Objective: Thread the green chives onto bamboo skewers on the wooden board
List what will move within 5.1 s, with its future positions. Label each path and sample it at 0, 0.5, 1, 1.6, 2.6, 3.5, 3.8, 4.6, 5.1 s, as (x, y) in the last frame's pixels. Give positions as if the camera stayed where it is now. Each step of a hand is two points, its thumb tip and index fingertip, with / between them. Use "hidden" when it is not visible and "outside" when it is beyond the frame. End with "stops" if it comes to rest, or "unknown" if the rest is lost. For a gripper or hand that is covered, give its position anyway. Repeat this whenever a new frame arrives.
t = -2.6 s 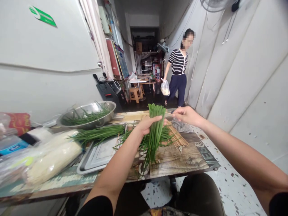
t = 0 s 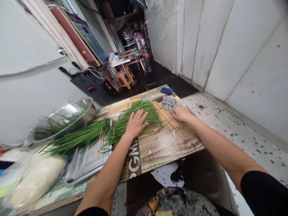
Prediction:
bunch of green chives: (134, 120) (135, 119) (140, 118) (136, 121) (127, 124) stops
bamboo skewer: hidden (174, 108) (167, 100) (170, 108) (158, 100) (157, 112) (156, 112) (157, 113) (154, 114)
left hand: (147, 123)/(147, 113) (146, 119)/(146, 110) (141, 102)/(135, 106) (148, 124)/(141, 111) (141, 113)/(141, 114) (146, 112)/(148, 112) (144, 110)/(145, 108) (148, 117)/(148, 117) (147, 114)/(147, 114)
right hand: (173, 114)/(174, 115) (177, 109)/(177, 110) (173, 108)/(172, 111) (172, 109)/(173, 112) (159, 105)/(158, 105) (157, 113)/(156, 111) (156, 114)/(155, 114) stops

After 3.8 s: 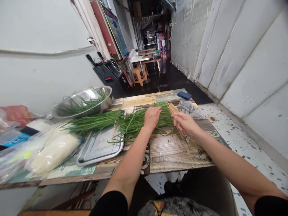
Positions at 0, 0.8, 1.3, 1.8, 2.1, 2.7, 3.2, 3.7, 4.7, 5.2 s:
bamboo skewer: (174, 115) (175, 116) (171, 117) stops
left hand: (162, 111)/(162, 109) (164, 118)/(163, 118) (163, 115)/(163, 115) (159, 111)/(160, 110) (159, 110)/(160, 111) (159, 111)/(161, 110) (160, 111)/(161, 111) (160, 111)/(161, 111) (159, 110)/(160, 108) (161, 110)/(162, 111)
right hand: (174, 118)/(172, 117) (176, 119)/(174, 117) (175, 120)/(172, 118) (172, 122)/(169, 121) (173, 121)/(169, 120) (173, 121)/(169, 121) (173, 121)/(169, 121) (173, 122)/(169, 121) (171, 120)/(170, 123) (172, 120)/(171, 124)

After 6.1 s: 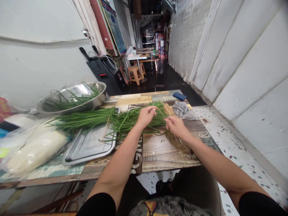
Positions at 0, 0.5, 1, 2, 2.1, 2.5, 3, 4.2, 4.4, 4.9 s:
bamboo skewer: (166, 118) (166, 118) (167, 115) (184, 107) (173, 113) (169, 118) stops
single green chive stalk: hidden hidden hidden (170, 129) (162, 131) (156, 135) stops
left hand: (155, 109)/(157, 109) (156, 110)/(158, 108) (153, 109)/(156, 107) (154, 111)/(155, 110) (153, 110)/(154, 111) (150, 114)/(146, 115) (162, 111)/(159, 112) (157, 111)/(159, 108) stops
right hand: (166, 120)/(165, 124) (166, 120)/(165, 124) (168, 116)/(166, 120) (184, 110)/(182, 113) (174, 115)/(173, 118) (169, 121)/(168, 122) (171, 120)/(169, 121) (169, 119)/(167, 121) stops

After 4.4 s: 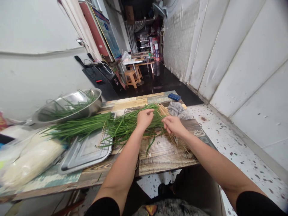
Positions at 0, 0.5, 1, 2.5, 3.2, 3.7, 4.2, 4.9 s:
left hand: (151, 113)/(154, 110) (151, 113)/(154, 110) (151, 113)/(154, 111) (152, 116)/(153, 116) (151, 112)/(153, 113) (152, 112)/(153, 115) (155, 114)/(156, 116) (154, 119)/(155, 119)

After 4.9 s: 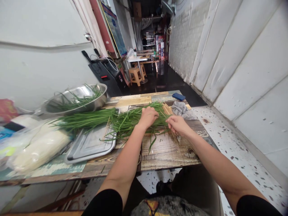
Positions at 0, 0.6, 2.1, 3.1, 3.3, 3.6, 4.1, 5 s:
left hand: (158, 117)/(158, 117) (157, 111)/(158, 111) (159, 115)/(161, 115) (157, 116)/(157, 117) (157, 113)/(157, 115) (156, 110)/(157, 113) (157, 110)/(158, 113) (157, 112)/(159, 112)

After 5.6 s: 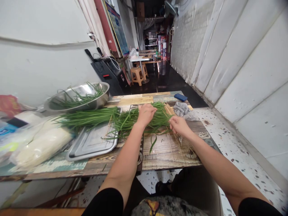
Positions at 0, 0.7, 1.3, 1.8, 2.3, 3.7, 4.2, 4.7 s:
left hand: (156, 110)/(158, 112) (157, 113)/(159, 113) (157, 109)/(159, 110) (159, 110)/(160, 111) (159, 111)/(161, 110) (159, 111)/(161, 111) (144, 98)/(143, 96) (156, 111)/(157, 111)

